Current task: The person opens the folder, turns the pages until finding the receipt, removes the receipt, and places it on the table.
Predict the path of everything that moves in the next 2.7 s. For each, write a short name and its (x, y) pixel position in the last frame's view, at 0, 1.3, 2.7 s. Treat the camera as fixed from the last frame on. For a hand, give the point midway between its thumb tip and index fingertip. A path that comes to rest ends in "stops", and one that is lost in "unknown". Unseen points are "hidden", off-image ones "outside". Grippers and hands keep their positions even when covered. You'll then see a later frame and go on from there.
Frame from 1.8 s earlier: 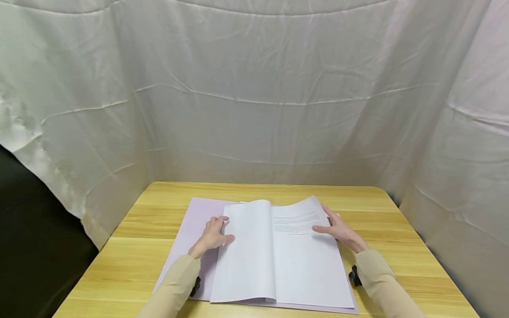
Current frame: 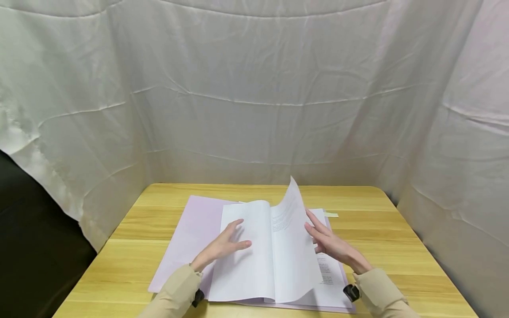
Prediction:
white page with a few printed lines: (293, 242) (266, 240) hidden
left hand: (248, 230) (255, 215) unknown
right hand: (307, 216) (286, 219) unknown

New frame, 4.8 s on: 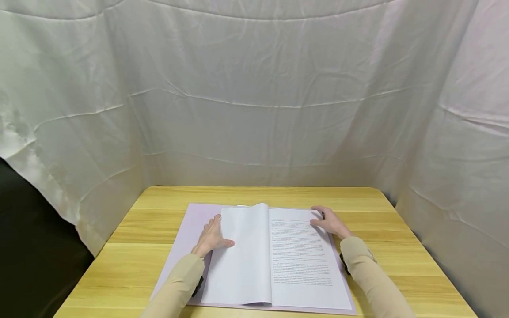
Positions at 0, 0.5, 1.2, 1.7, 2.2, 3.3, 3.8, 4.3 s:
right hand: (312, 215) (314, 211) (318, 208) (319, 206) (321, 205) (312, 209) (310, 212) (311, 214)

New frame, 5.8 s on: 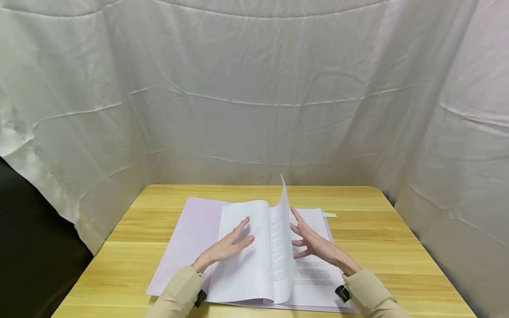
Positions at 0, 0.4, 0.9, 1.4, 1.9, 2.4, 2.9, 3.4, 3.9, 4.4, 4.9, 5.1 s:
white page of printed text: (282, 244) (272, 240) (257, 242) (251, 245) (247, 245) (243, 248) stops
left hand: (252, 227) (254, 219) (249, 215) (240, 218) (235, 217) (231, 220) (229, 222) (229, 222) (234, 224) (235, 226) (242, 227) (243, 230)
right hand: (295, 214) (290, 219) (284, 226) (289, 225) (295, 225) (298, 222) (301, 218) (302, 216) (308, 213) (312, 209) (317, 208) (317, 209)

